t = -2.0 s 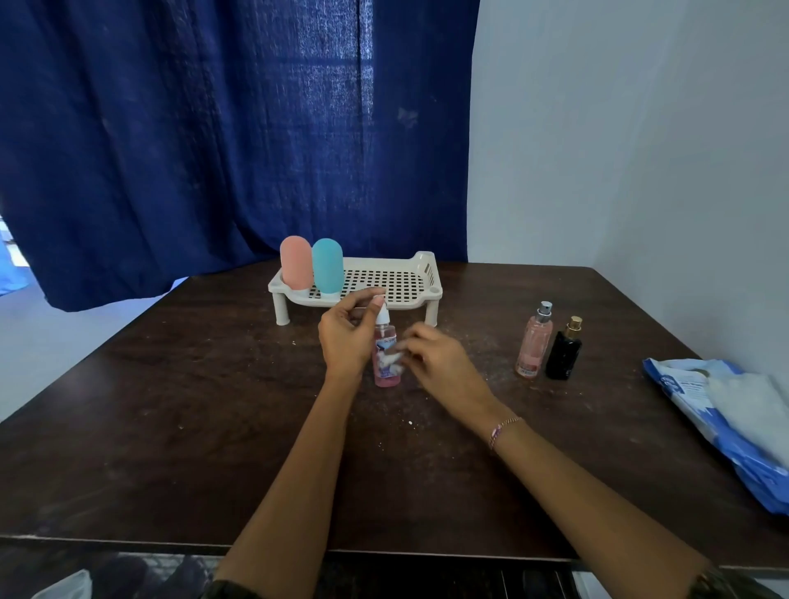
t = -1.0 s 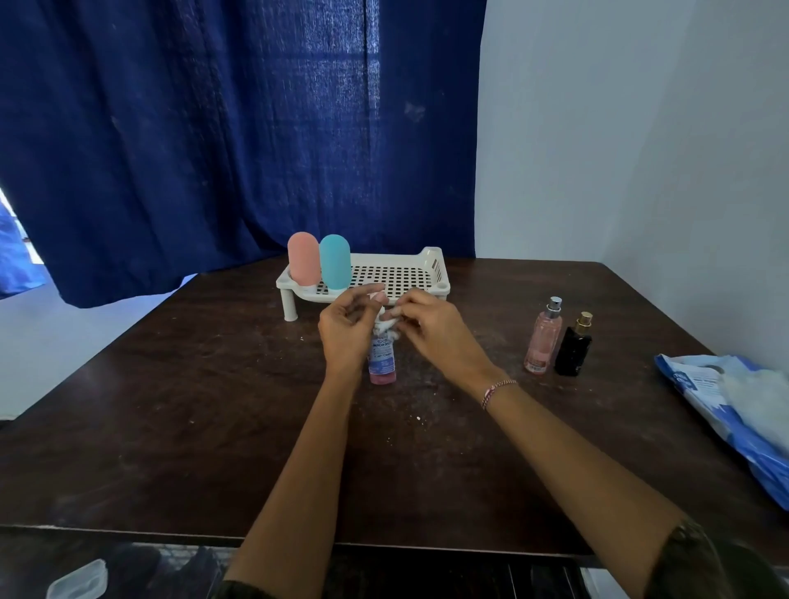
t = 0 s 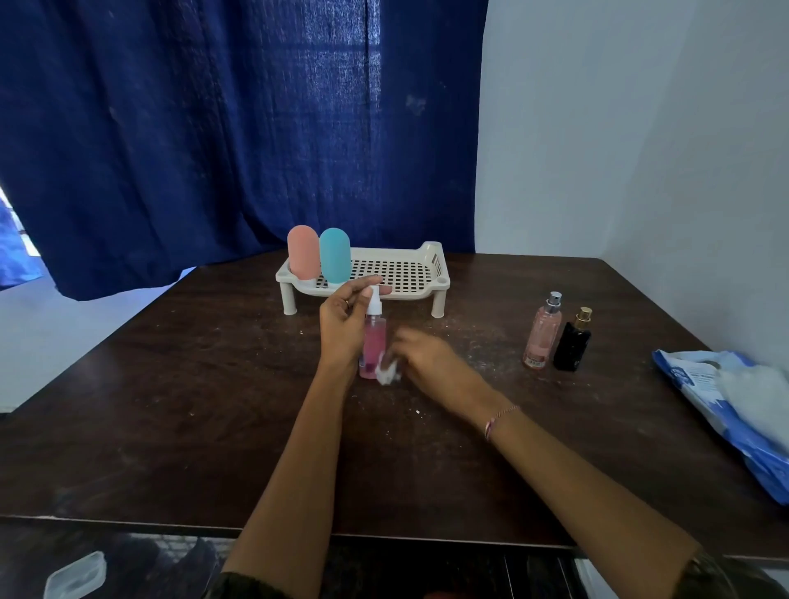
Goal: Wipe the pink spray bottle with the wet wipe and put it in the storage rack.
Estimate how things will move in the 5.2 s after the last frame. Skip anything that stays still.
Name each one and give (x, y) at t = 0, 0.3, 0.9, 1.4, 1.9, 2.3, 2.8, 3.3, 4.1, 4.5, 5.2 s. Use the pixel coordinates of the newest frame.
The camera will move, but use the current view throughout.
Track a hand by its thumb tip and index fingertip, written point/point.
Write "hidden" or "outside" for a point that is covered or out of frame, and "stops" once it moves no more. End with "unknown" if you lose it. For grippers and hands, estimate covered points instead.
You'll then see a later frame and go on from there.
pink spray bottle with white nozzle: (374, 336) (372, 338) (359, 336) (372, 324) (367, 326) (379, 324) (414, 345) (418, 351) (380, 318) (388, 322) (377, 304)
crumpled white wet wipe: (387, 373) (381, 335) (371, 369) (384, 343) (378, 348) (395, 335) (433, 311) (428, 319) (396, 346) (405, 333) (418, 377)
left hand: (371, 291)/(378, 279) (368, 292)/(375, 279) (340, 304)/(342, 292) (359, 302)/(378, 309) (351, 305)/(371, 313) (371, 297)/(393, 299) (417, 304)/(432, 318) (410, 298)/(431, 322) (367, 284)/(397, 297) (369, 287)/(402, 295) (367, 294)/(369, 277)
right hand: (399, 363)/(385, 360) (390, 333)/(381, 320) (387, 374)/(376, 364) (395, 348)/(389, 336) (390, 353)/(384, 342) (408, 342)/(399, 323) (440, 313)/(441, 298) (436, 330)/(431, 313) (403, 345)/(396, 330) (408, 345)/(403, 328) (393, 337)/(399, 308)

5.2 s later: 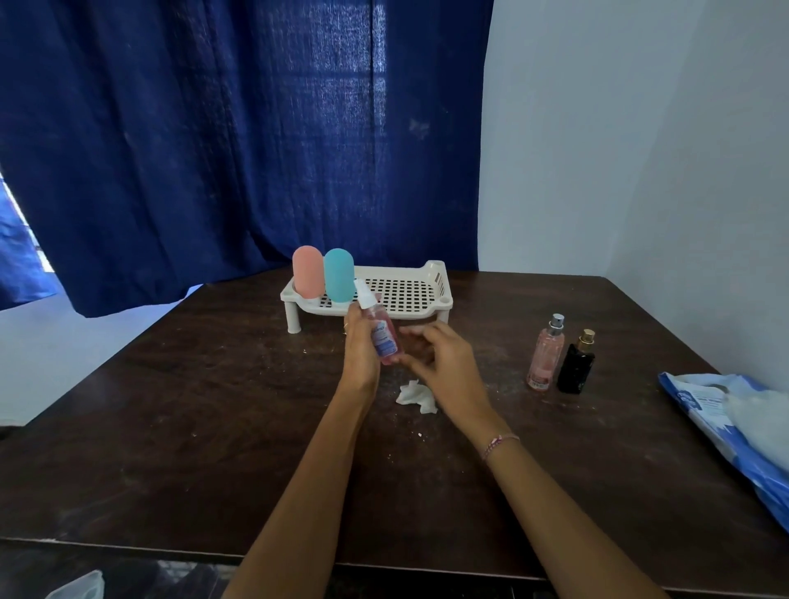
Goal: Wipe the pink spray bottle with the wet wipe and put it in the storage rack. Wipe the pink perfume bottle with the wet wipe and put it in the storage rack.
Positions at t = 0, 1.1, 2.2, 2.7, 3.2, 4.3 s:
pink spray bottle with white nozzle: (380, 325) (365, 276) stops
crumpled white wet wipe: (417, 396) (417, 396) (417, 396) (417, 396) (417, 396) (424, 347)
pink perfume bottle with silver top: (547, 354) (547, 354) (547, 354) (548, 357) (477, 336) (408, 345)
left hand: (370, 315)/(372, 298) (363, 300)/(357, 285) (429, 299)/(424, 278) (530, 342)/(527, 316) (473, 320)/(470, 305) (407, 309)/(401, 308)
right hand: (395, 358)/(401, 329) (361, 288)/(371, 288) (459, 280)/(465, 268) (562, 328)/(562, 325) (478, 304)/(478, 296) (433, 349)/(427, 330)

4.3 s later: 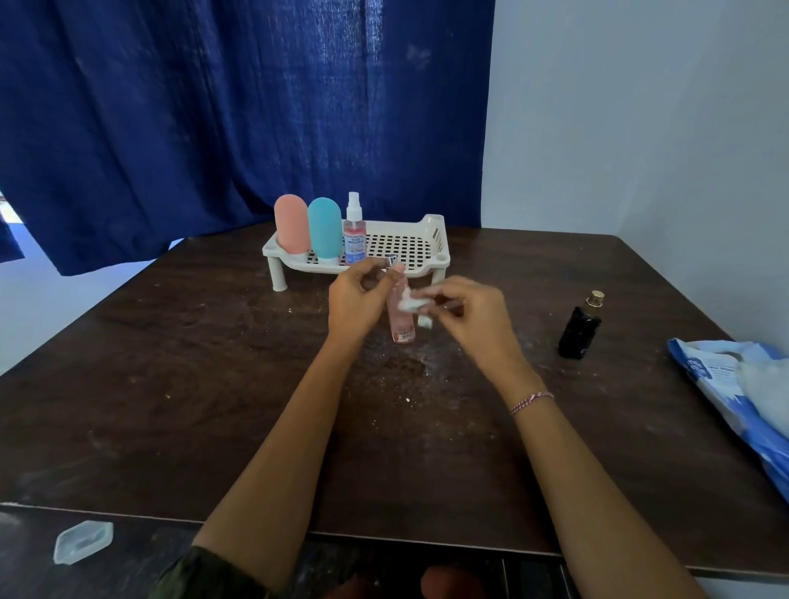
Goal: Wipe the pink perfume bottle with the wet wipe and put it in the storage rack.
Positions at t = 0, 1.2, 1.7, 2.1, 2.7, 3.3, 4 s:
crumpled white wet wipe: (415, 308) (406, 325) (404, 290) (409, 347) (404, 355) (406, 294) (389, 306)
pink perfume bottle with silver top: (399, 305) (405, 316) (405, 320) (405, 319) (400, 320) (400, 324) (384, 324)
left hand: (398, 266)/(393, 265) (400, 273)/(404, 269) (393, 286)/(402, 271) (400, 278)/(411, 268) (389, 278)/(405, 264) (392, 284)/(409, 265) (389, 275)/(399, 263)
right hand: (425, 310)/(419, 290) (413, 342)/(405, 324) (408, 293)/(404, 273) (417, 354)/(406, 336) (409, 362)/(401, 347) (404, 302)/(407, 285) (391, 317)/(388, 298)

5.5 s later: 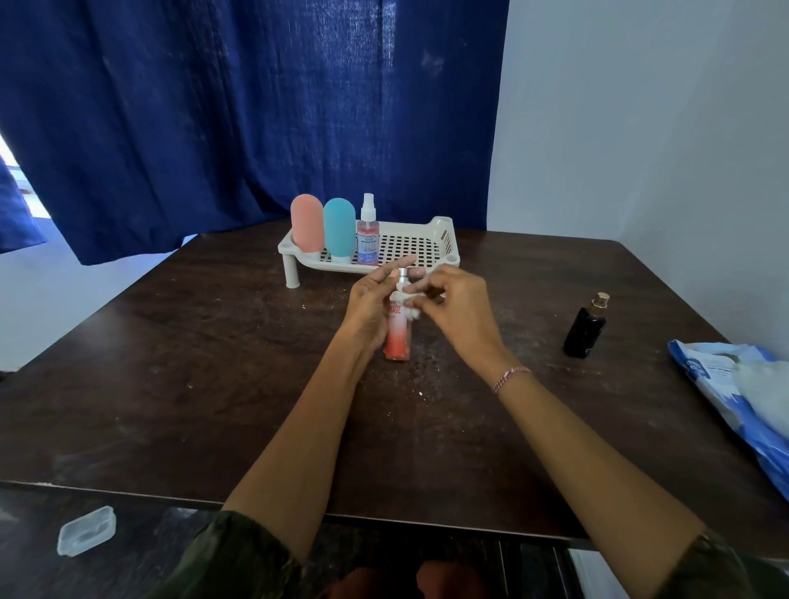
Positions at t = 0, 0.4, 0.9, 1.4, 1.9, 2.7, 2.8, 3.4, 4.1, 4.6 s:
crumpled white wet wipe: (404, 300) (395, 357) (400, 306) (404, 294) (401, 346) (402, 351) (409, 337) (414, 328) stops
pink perfume bottle with silver top: (398, 320) (395, 316) (397, 321) (398, 322) (400, 317) (410, 311) (414, 312) (414, 295) (393, 304) (407, 289)
left hand: (403, 276)/(414, 261) (405, 273)/(405, 261) (401, 275)/(408, 260) (403, 278)/(413, 263) (404, 275)/(415, 261) (407, 278)/(420, 286) (414, 280)/(427, 293) (406, 276)/(420, 274) (383, 278)/(400, 289) (397, 267)/(420, 276)
right hand: (406, 303)/(409, 286) (395, 357)/(393, 346) (401, 317)/(402, 302) (404, 294)/(408, 277) (405, 339)/(405, 327) (405, 347)/(401, 335) (414, 336)/(412, 324) (416, 332)/(418, 316) (411, 332)/(413, 321) (420, 333)/(419, 322)

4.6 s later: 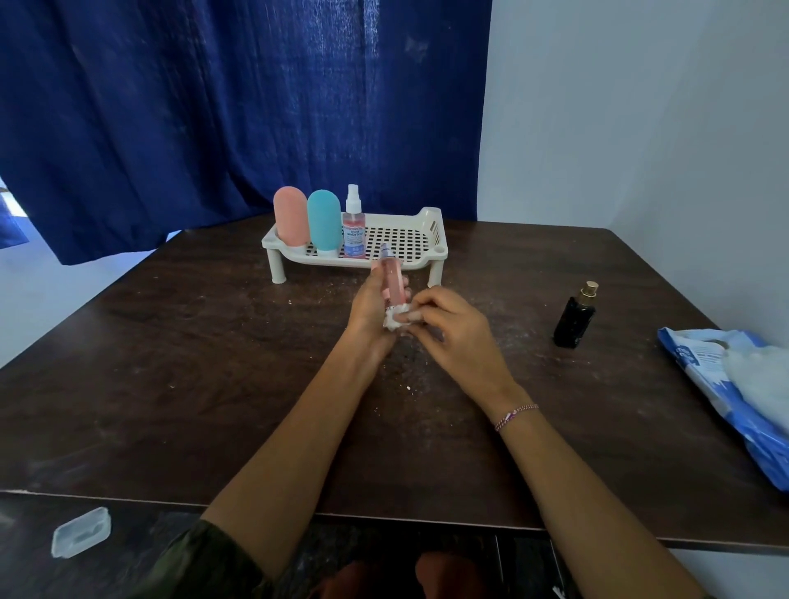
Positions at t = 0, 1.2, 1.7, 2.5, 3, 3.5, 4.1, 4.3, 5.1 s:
crumpled white wet wipe: (397, 317) (439, 300) (451, 304) (448, 283) (392, 324) (432, 285) (392, 313) (394, 320) (427, 336)
pink perfume bottle with silver top: (393, 282) (423, 313) (435, 322) (428, 302) (393, 280) (422, 307) (375, 289) (376, 290) (396, 266)
left hand: (383, 260)/(406, 268) (425, 289)/(424, 311) (440, 295)/(434, 296) (426, 270)/(435, 274) (379, 254)/(406, 271) (405, 267)/(434, 275) (352, 271)/(385, 273) (353, 269)/(375, 278) (400, 255)/(386, 249)
right hand: (407, 326)/(405, 315) (454, 311)/(437, 282) (456, 288)/(450, 307) (445, 292)/(447, 272) (403, 326)/(391, 309) (432, 296)/(433, 274) (401, 321)/(398, 312) (406, 328)/(400, 318) (404, 273)/(410, 253)

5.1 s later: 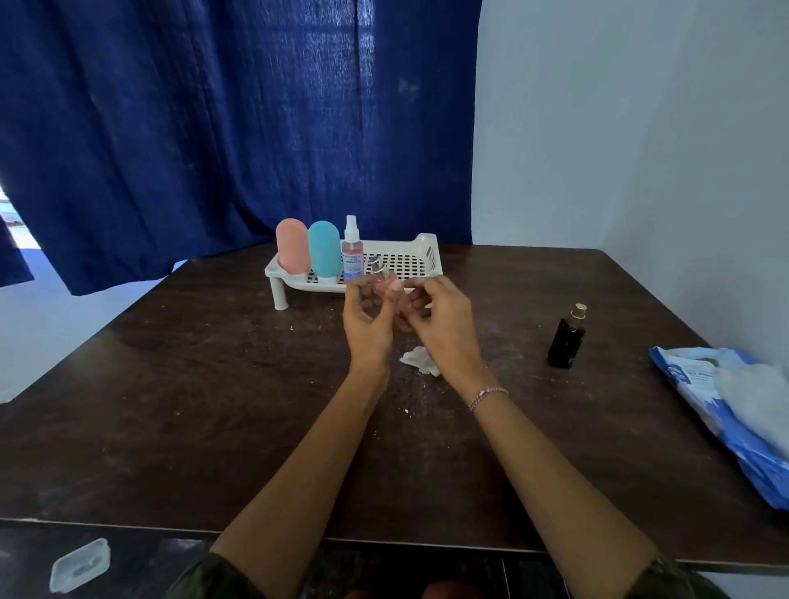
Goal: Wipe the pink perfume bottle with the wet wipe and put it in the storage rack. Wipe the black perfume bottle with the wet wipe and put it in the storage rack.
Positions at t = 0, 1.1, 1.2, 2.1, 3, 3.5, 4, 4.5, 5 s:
pink perfume bottle with silver top: (392, 293) (381, 255) stops
black perfume bottle with gold top: (567, 340) (567, 340) (567, 340) (567, 340) (571, 342) (507, 317) (424, 321) (419, 323) (417, 323)
left hand: (396, 282)/(382, 276) (368, 262)/(372, 263) (369, 262)/(373, 263) (414, 263)/(411, 253) (558, 337)/(545, 304) (503, 311)/(503, 285) (420, 316)/(418, 287) (414, 311)/(410, 278) (414, 313)/(415, 284)
right hand: (400, 299)/(406, 280) (390, 258)/(390, 242) (390, 258)/(389, 246) (441, 258)/(444, 244) (592, 346)/(591, 325) (530, 321)/(527, 302) (451, 330)/(438, 306) (421, 354)/(427, 336) (428, 350)/(414, 336)

